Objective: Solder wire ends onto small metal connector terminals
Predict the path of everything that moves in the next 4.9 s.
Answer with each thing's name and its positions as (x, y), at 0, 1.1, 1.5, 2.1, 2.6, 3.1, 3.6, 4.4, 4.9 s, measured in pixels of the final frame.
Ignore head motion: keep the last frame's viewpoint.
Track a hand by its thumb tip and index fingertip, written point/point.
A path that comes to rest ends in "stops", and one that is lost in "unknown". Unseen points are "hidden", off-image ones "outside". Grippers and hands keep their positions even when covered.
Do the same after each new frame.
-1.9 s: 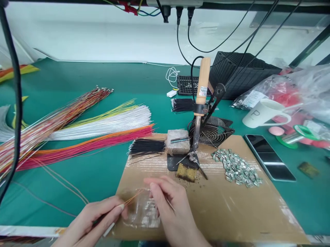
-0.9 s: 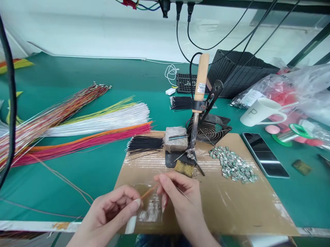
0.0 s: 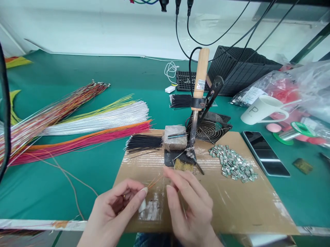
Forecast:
thin orange wires: (152, 184) (169, 189) (151, 103) (181, 187) (173, 188) (166, 181) (174, 179) (177, 178) (182, 174)
silver solder wire: hidden hidden hidden hidden (202, 195) (191, 190) (198, 189) (201, 189) (205, 188)
short black wire: hidden hidden hidden hidden hidden (142, 177) (169, 180) (169, 182) hidden
left hand: (150, 189)/(144, 200) (158, 193)/(155, 208) (48, 49)/(91, 97) (71, 105)/(67, 105) (151, 151)/(147, 152) (156, 168)/(154, 169) (171, 178)/(168, 181) (181, 178)/(176, 181) (182, 175)/(175, 182)
right hand: (171, 189)/(166, 169) (187, 185)/(184, 192) unknown

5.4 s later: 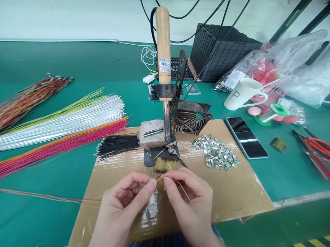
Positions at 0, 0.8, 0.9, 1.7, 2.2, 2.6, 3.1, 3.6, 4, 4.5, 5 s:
thin orange wires: (158, 179) (157, 180) (157, 180) (160, 182) (158, 182) (149, 184) (143, 186) (142, 188) (142, 187) (151, 181) (150, 181)
short black wire: hidden hidden hidden hidden hidden (139, 193) (137, 187) (137, 187) (137, 187) (145, 179) (143, 181)
thin red wire: hidden hidden hidden hidden hidden hidden (77, 142) (71, 143) (94, 156) (147, 183) (148, 182)
left hand: (156, 182)/(152, 190) (154, 181)/(150, 185) (155, 182)/(151, 186) (158, 186)/(154, 192) (151, 177)/(147, 182) (128, 153)/(126, 151) (92, 132)/(87, 138) (79, 141)/(74, 142) (102, 154)/(98, 154) (135, 190)/(129, 192) (130, 189)/(124, 191)

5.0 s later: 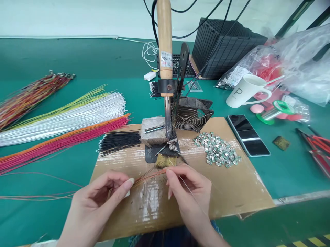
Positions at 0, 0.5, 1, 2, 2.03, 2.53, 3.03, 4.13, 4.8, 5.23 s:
thin orange wires: (151, 176) (150, 177) (153, 183) (159, 186) (159, 186) (159, 190) (151, 191) (166, 180) (167, 177) (167, 177)
silver solder wire: (186, 185) (184, 186) (185, 188) (205, 188) (205, 188) (206, 190) (212, 200) (191, 188) stops
short black wire: (144, 176) (145, 176) (143, 183) (157, 186) (156, 186) (158, 190) (163, 206) hidden (145, 191) hidden
thin red wire: (148, 177) (148, 178) (151, 183) (167, 183) (167, 184) (171, 189) (173, 207) (166, 180) hidden hidden
left hand: (131, 184)/(126, 186) (132, 187)/(126, 189) (147, 187)/(144, 170) (124, 180)/(132, 172) (124, 181)/(132, 172) (130, 175)/(131, 183) (115, 165)/(120, 173) (165, 175)/(165, 187) (168, 179)/(166, 188) unknown
right hand: (167, 173)/(162, 176) (166, 173)/(162, 177) (166, 178)/(162, 183) (186, 178)/(184, 180) (186, 178)/(184, 179) (189, 182)/(188, 185) (197, 192)/(193, 198) (171, 179)/(169, 184) (169, 176)/(167, 179) (169, 175)/(167, 181)

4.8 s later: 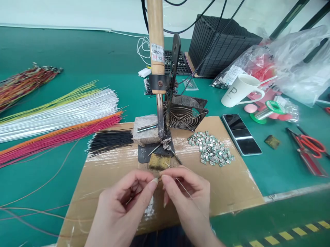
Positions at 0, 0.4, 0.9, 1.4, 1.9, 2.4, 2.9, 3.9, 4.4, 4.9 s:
thin orange wires: (159, 178) (159, 179) (156, 174) (156, 171) (155, 171) (153, 168) (150, 163) (156, 162) (159, 163) (160, 161)
silver solder wire: (184, 187) (183, 187) (184, 196) (179, 199) (177, 199) (205, 190) (220, 184) (192, 176) (190, 176) (189, 174)
small metal connector on green board: hidden hidden hidden hidden hidden hidden (201, 154) (162, 163) (163, 165) (163, 167)
right hand: (161, 178)/(159, 181) (161, 177)/(158, 183) (171, 182)/(161, 168) (167, 184)/(157, 170) (165, 189)/(156, 171) (183, 184)/(171, 165) (204, 159)/(200, 162) (163, 165)/(160, 166) (162, 167)/(159, 171) (164, 165)/(160, 166)

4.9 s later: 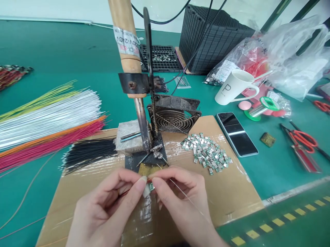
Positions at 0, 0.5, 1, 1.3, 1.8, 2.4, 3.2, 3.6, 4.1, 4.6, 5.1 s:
thin orange wires: (147, 178) (147, 178) (146, 177) (145, 178) (144, 176) (143, 173) (142, 157) stops
silver solder wire: (183, 192) (175, 205) (175, 204) (183, 196) (183, 192) (178, 180) (173, 182) (171, 179) stops
small metal connector on green board: (151, 186) (149, 179) (149, 180) (155, 181) (152, 180) (154, 170) (150, 155) (150, 153) stops
right hand: (152, 183)/(147, 185) (157, 189)/(147, 179) (158, 189)/(147, 182) (159, 182)/(152, 178) (155, 179)/(148, 179) (174, 175)/(167, 159) (161, 171)/(162, 177) (160, 169)/(159, 176) stops

